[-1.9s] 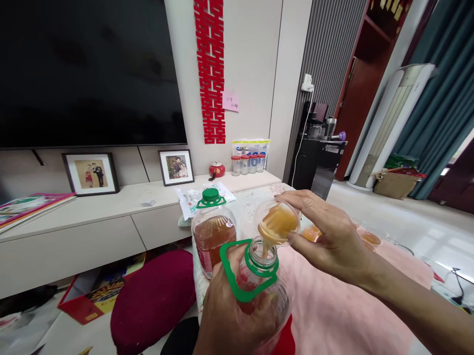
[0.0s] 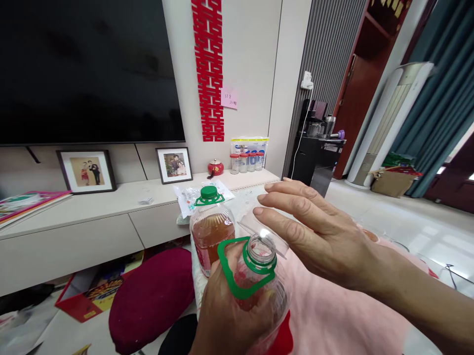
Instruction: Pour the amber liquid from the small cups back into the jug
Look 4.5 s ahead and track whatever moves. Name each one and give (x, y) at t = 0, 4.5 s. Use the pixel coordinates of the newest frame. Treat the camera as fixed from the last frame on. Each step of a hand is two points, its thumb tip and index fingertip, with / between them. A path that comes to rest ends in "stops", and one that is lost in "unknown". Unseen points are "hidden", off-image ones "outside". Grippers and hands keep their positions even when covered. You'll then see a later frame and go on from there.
right hand: (284, 225)/(259, 217) (291, 234)/(290, 205)

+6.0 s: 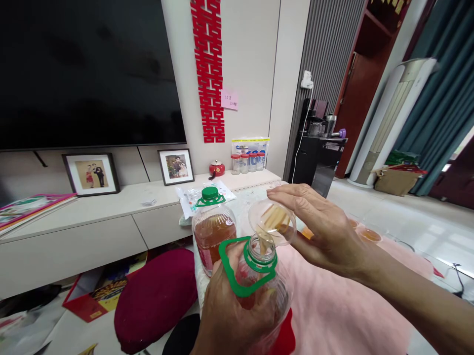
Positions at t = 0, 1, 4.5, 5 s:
right hand: (288, 223)/(268, 200) (280, 219)/(259, 207) (363, 235)/(369, 235) (368, 239)/(372, 238)

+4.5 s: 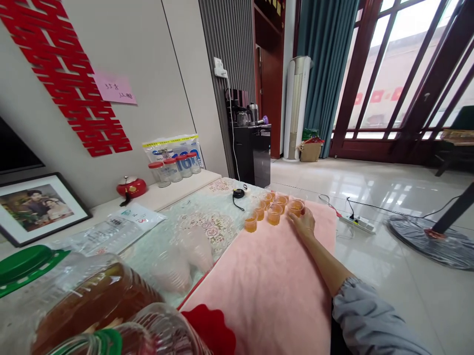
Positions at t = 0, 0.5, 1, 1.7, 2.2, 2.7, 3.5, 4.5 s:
small clear plastic cup: (295, 210) (299, 216) (263, 240) (117, 288) (86, 306) (65, 320) outside hidden
right hand: (293, 208)/(297, 206) (295, 211)/(298, 209) (256, 248)/(258, 227) (132, 305)/(87, 264) (140, 291)/(39, 286) (138, 289)/outside unknown

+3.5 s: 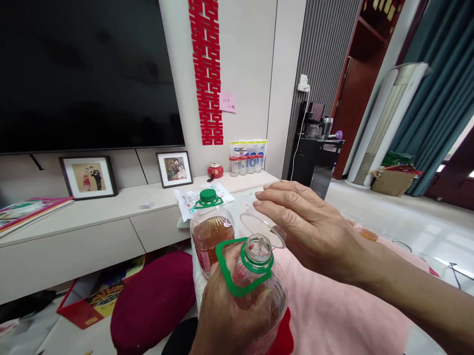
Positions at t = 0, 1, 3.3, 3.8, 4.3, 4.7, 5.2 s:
small clear plastic cup: hidden hidden (309, 233) (307, 237) (285, 216) (273, 217) (268, 221)
left hand: (265, 283)/(262, 283) (261, 284)/(267, 270) unknown
right hand: (274, 221)/(256, 209) (272, 230)/(248, 220) (307, 228)/(311, 227) (305, 227)/(309, 225) (280, 227)/(279, 202) (281, 227)/(268, 200) (284, 227)/(263, 204)

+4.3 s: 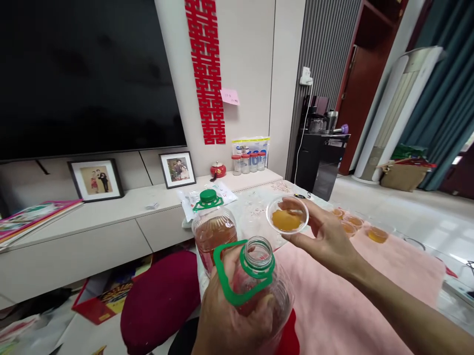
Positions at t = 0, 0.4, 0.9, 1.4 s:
small clear plastic cup: (287, 217) (273, 219) (268, 224) (267, 225)
left hand: (256, 287)/(253, 248) (261, 290)/(261, 281) stops
right hand: (282, 229)/(281, 202) (283, 229)/(267, 201) (285, 230)/(262, 206) (285, 229)/(261, 204)

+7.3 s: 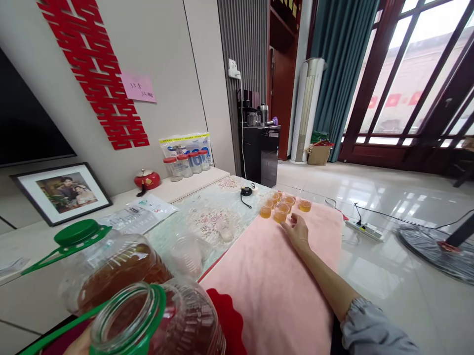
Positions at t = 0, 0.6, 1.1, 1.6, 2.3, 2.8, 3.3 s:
small clear plastic cup: (280, 215) (283, 214) (243, 223) (167, 245) (145, 261) (132, 271) (123, 280)
right hand: (284, 217)/(289, 213) (277, 213)/(281, 210) (235, 234)/(239, 211) (170, 260)/(153, 223) (175, 254)/(117, 244) (172, 255)/(96, 250) (163, 256)/(83, 260)

